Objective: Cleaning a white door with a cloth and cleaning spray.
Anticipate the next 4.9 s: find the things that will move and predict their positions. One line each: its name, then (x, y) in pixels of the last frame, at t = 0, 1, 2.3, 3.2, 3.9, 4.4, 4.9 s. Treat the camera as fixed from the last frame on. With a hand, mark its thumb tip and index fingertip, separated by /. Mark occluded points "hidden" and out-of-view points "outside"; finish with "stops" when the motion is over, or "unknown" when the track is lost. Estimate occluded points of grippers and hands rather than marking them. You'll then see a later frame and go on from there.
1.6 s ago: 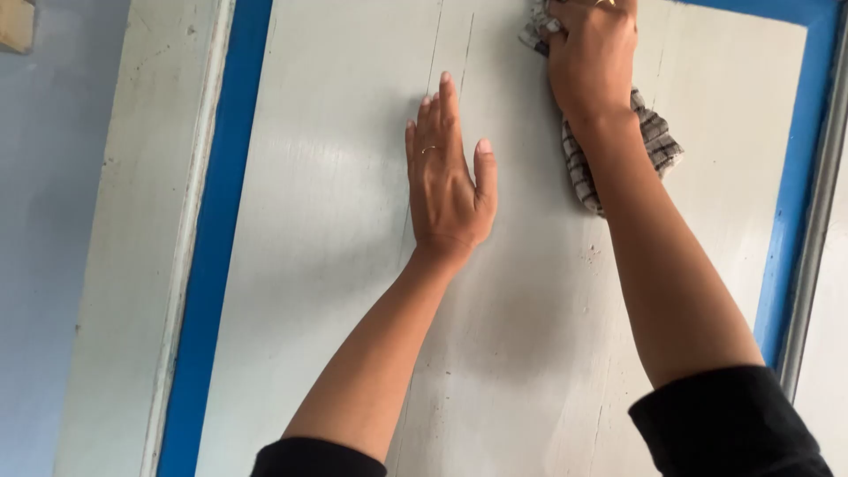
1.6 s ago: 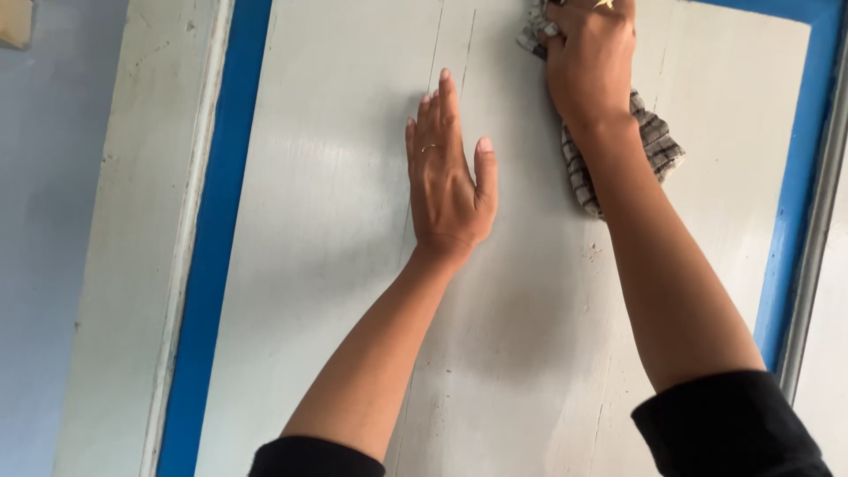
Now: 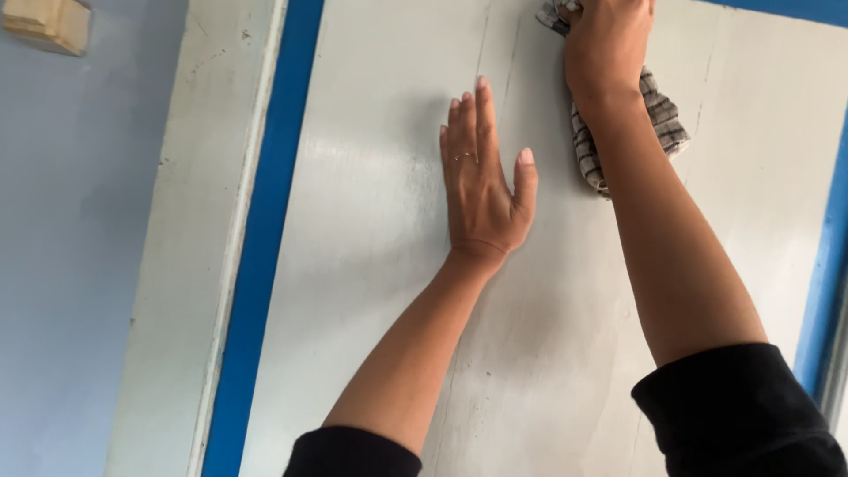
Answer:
checkered cloth: hidden (578, 283) (589, 350) (550, 273) (564, 155) (562, 91) (530, 128)
left hand: (524, 151)/(480, 86) (498, 232)/(482, 173) (480, 340)/(473, 279) (490, 257)/(476, 198) (497, 142)/(471, 82) (453, 125)/(423, 74) (405, 119)/(367, 71)

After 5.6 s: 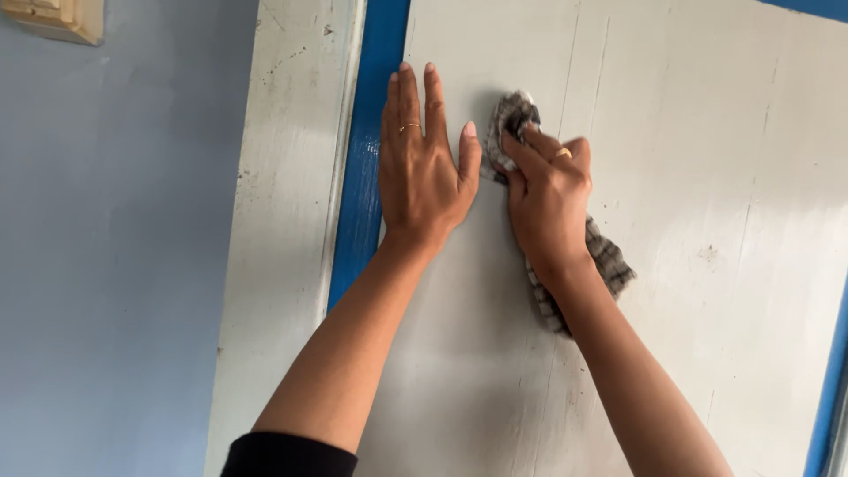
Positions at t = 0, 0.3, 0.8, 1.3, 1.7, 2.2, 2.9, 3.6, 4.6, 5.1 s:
checkered cloth: (554, 215) (544, 116) (556, 70) (523, 166) (511, 216) (515, 88) (497, 107) (420, 298) outside outside
left hand: (468, 127)/(427, 68) (455, 122)/(412, 65) (442, 130)/(400, 80) (429, 135)/(391, 84) (429, 141)/(390, 87) (418, 148)/(374, 95) (404, 149)/(359, 99) (326, 317)/(301, 244) outside outside
right hand: (519, 167)/(506, 135) (502, 54)/(501, 22) outside (484, 125)/(464, 96) (469, 173)/(443, 145) (466, 11)/(472, 2) (437, 65)/(425, 38) (377, 268)/(347, 244) outside/(539, 442) outside

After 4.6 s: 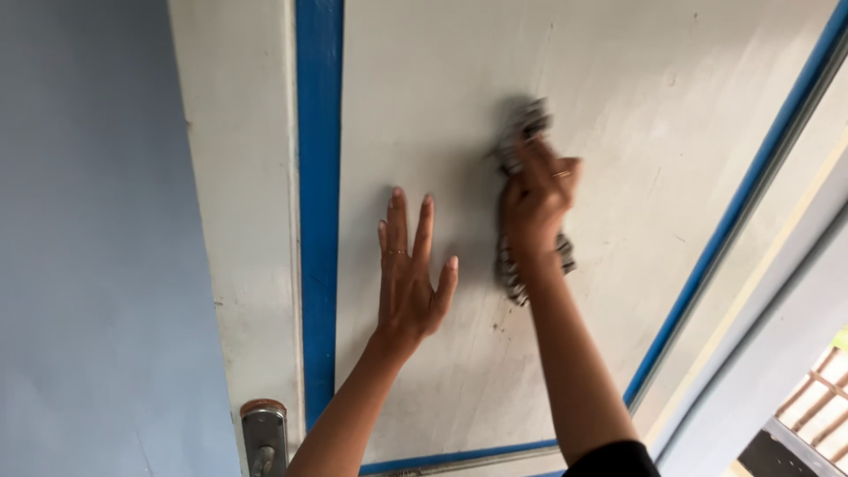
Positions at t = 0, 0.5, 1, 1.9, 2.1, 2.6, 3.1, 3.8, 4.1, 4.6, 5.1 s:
checkered cloth: (533, 201) (573, 277) (553, 249) (658, 327) (606, 376) (569, 347) (598, 377) (549, 446) outside outside outside
left hand: (454, 257)/(424, 197) (471, 253)/(445, 196) (480, 240)/(453, 188) (566, 277)/(554, 234) (554, 283)/(547, 242) (521, 337)/(513, 298) (531, 361)/(518, 322) (550, 427)/(516, 405) (536, 456)/(512, 452) outside outside
right hand: (532, 174)/(516, 144) (591, 255)/(588, 234) (539, 216)/(526, 200) (676, 306)/(681, 292) (614, 362)/(621, 344) (562, 342)/(557, 328) (622, 339)/(619, 326) (533, 402)/(516, 404) (539, 409)/(510, 411) outside outside

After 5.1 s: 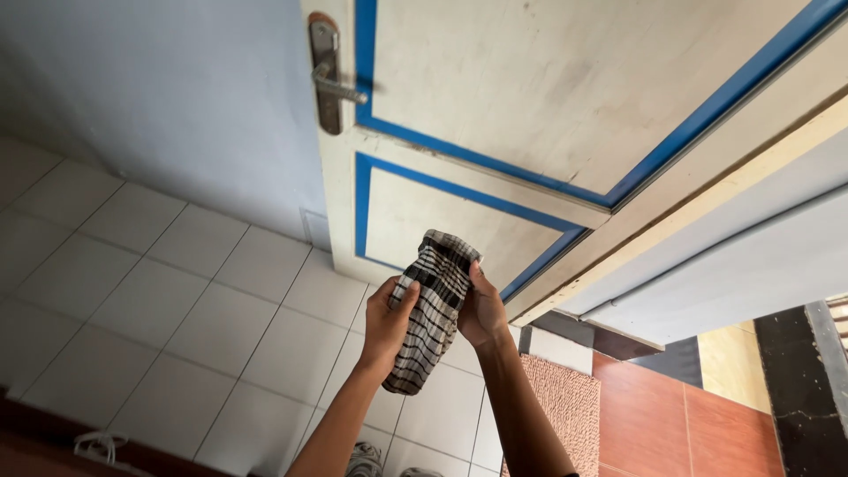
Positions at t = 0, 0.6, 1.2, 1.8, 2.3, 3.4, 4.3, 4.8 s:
checkered cloth: (431, 311) (328, 438) outside outside outside (242, 395) (464, 301) (481, 197)
small blue spray bottle: hidden outside outside outside (79, 475) (155, 423) (549, 304) (579, 143)
left hand: (417, 280)/(424, 287) (305, 423)/(323, 420) outside/(167, 476) outside outside (233, 373)/(239, 364) (466, 271)/(470, 270) (487, 167)/(491, 165)
right hand: (477, 260)/(449, 254) (355, 366)/(337, 358) (177, 416)/(171, 416) (129, 461)/(107, 440) (139, 469)/(129, 446) (284, 345)/(290, 323) (578, 256)/(532, 273) (629, 144)/(574, 168)

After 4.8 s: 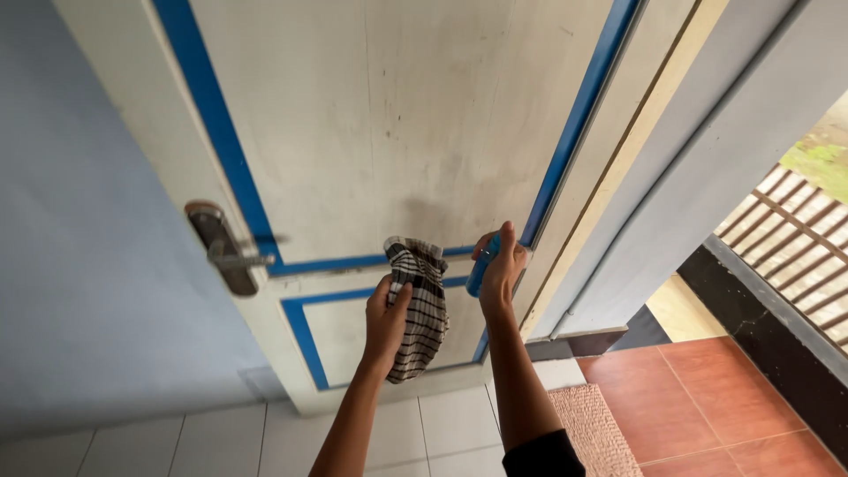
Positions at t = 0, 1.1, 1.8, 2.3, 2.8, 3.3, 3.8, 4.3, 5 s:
checkered cloth: (419, 309) (440, 301) (422, 307) (377, 317) (334, 325) (353, 321) (401, 309) (463, 277) (493, 260)
small blue spray bottle: (484, 266) (511, 233) (468, 240) (416, 239) (358, 242) (395, 254) (471, 263) (505, 250) (477, 251)
left hand: (410, 283)/(412, 275) (436, 275)/(439, 270) (415, 283)/(417, 277) (365, 292)/(369, 290) (322, 301)/(327, 303) (344, 296)/(348, 296) (397, 284)/(401, 283) (458, 271)/(454, 265) (486, 278)/(473, 259)
right hand: (512, 222)/(479, 251) (540, 201)/(513, 226) (481, 225)/(464, 252) (418, 225)/(413, 253) (354, 231)/(359, 259) (405, 236)/(401, 265) (497, 235)/(476, 260) (523, 228)/(504, 245) (511, 230)/(508, 222)

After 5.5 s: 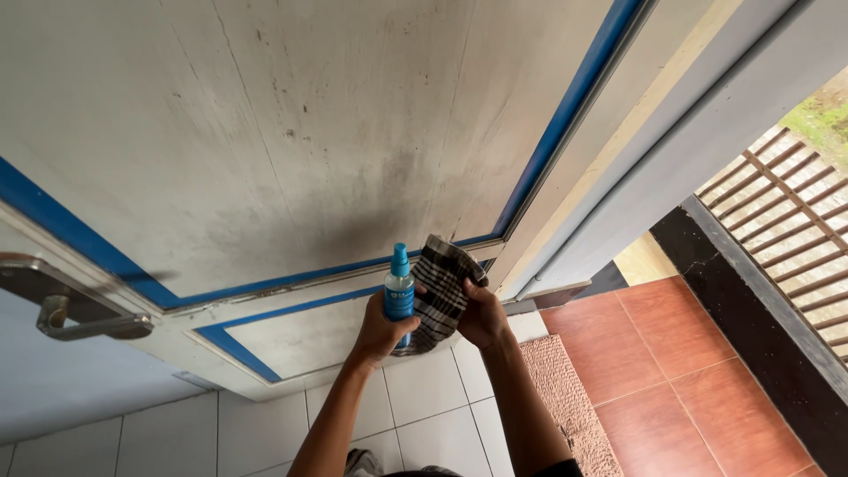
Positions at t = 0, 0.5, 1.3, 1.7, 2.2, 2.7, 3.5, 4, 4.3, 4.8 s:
checkered cloth: (441, 291) (454, 290) (434, 183) (484, 155) (459, 168) (407, 136) (370, 118) (443, 71) (350, 79) (441, 15)
small blue spray bottle: (399, 293) (403, 285) (369, 262) (371, 257) (362, 252) (345, 240) (327, 229) (296, 206) (283, 191) (274, 182)
left hand: (420, 323)/(421, 294) (417, 316)/(402, 269) (392, 282)/(378, 262) (395, 276)/(380, 256) (387, 271)/(373, 250) (372, 260)/(342, 232) (356, 247)/(321, 219) (331, 225)/(299, 191) (319, 215)/(288, 179) (308, 207)/(276, 173)
right hand: (467, 279)/(442, 268) (478, 261)/(469, 242) (436, 166)/(431, 134) (494, 139)/(491, 111) (452, 141)/(445, 124) (388, 111)/(360, 79) (339, 85)/(310, 59) (428, 8)/outside (315, 44)/outside outside

